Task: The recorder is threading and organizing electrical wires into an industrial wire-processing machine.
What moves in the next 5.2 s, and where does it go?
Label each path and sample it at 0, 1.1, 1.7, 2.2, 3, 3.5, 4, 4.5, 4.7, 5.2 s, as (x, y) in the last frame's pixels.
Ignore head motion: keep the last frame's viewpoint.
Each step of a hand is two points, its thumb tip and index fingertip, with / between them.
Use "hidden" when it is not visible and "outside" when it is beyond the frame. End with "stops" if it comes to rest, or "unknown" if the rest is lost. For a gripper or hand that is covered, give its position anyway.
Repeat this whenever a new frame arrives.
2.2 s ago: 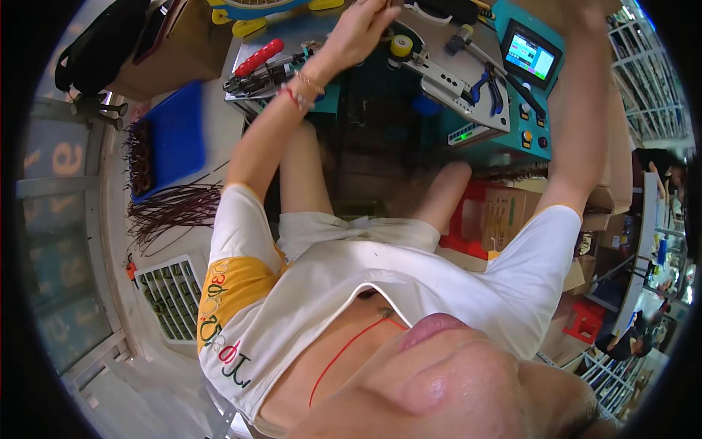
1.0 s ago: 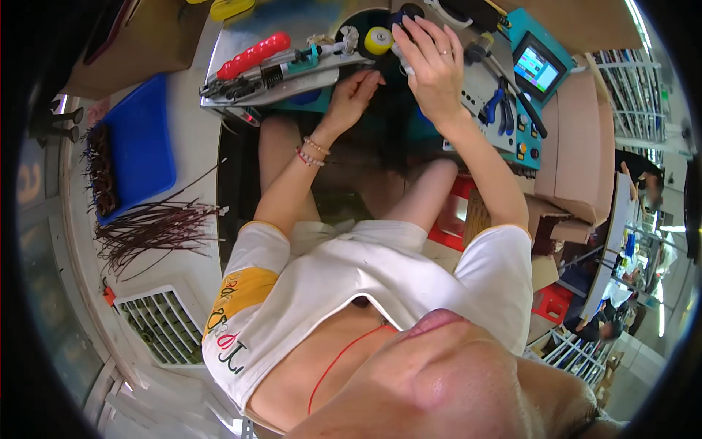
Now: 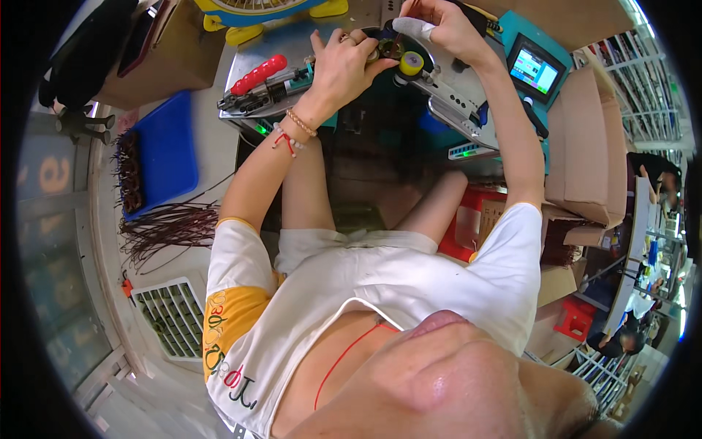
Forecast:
reddish copper wire: (412, 9) (415, 21) (348, 140) (375, 138) (400, 101) (394, 108) (383, 108) (387, 108) (378, 128) (396, 98)
left hand: (393, 64)/(373, 48) (397, 65)/(383, 47) (390, 59)/(376, 46) (395, 67)/(385, 52) (398, 114)/(402, 110) (383, 122)/(401, 119) (337, 128)/(416, 133) (373, 111)/(370, 88) (395, 110)/(389, 94) (400, 120)/(400, 106)
right hand: (400, 27)/(400, 19) outside (393, 86)/(381, 91) outside (402, 24)/(396, 19) (395, 34)/(381, 27) (399, 214)/(383, 202) (399, 124)/(378, 110) (402, 75)/(393, 65) (391, 26)/(381, 23)

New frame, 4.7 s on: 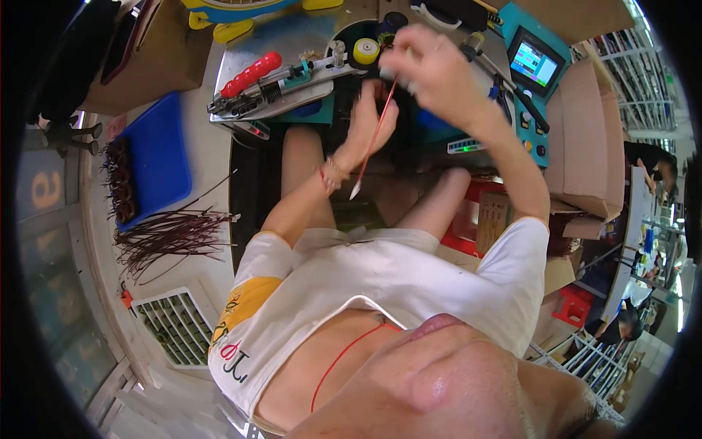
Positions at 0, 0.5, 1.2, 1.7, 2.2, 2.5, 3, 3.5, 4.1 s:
reddish copper wire: (378, 126) (396, 93) (396, 114) (384, 106) (384, 106) (384, 106) (393, 119) (382, 128) (397, 85)
red toggle clamp lever: (251, 75) (251, 75) (251, 75) (245, 74) (177, 92) (254, 72) stops
left hand: (394, 104)/(387, 87) (402, 118)/(401, 101) (346, 56)/(415, 89) (283, 31)/(269, 47) (157, 55)/(184, 81) (250, 50)/(265, 56) (365, 108)/(402, 115) (395, 106)/(380, 71) (405, 106)/(409, 88)
right hand: (403, 69)/(394, 59) (391, 18)/(379, 14) (483, 91)/(453, 71) (416, 59)/(396, 39) (414, 62)/(399, 43) (415, 57)/(397, 34) (416, 22)/(404, 4) (410, 94)/(384, 79) (404, 14)/outside

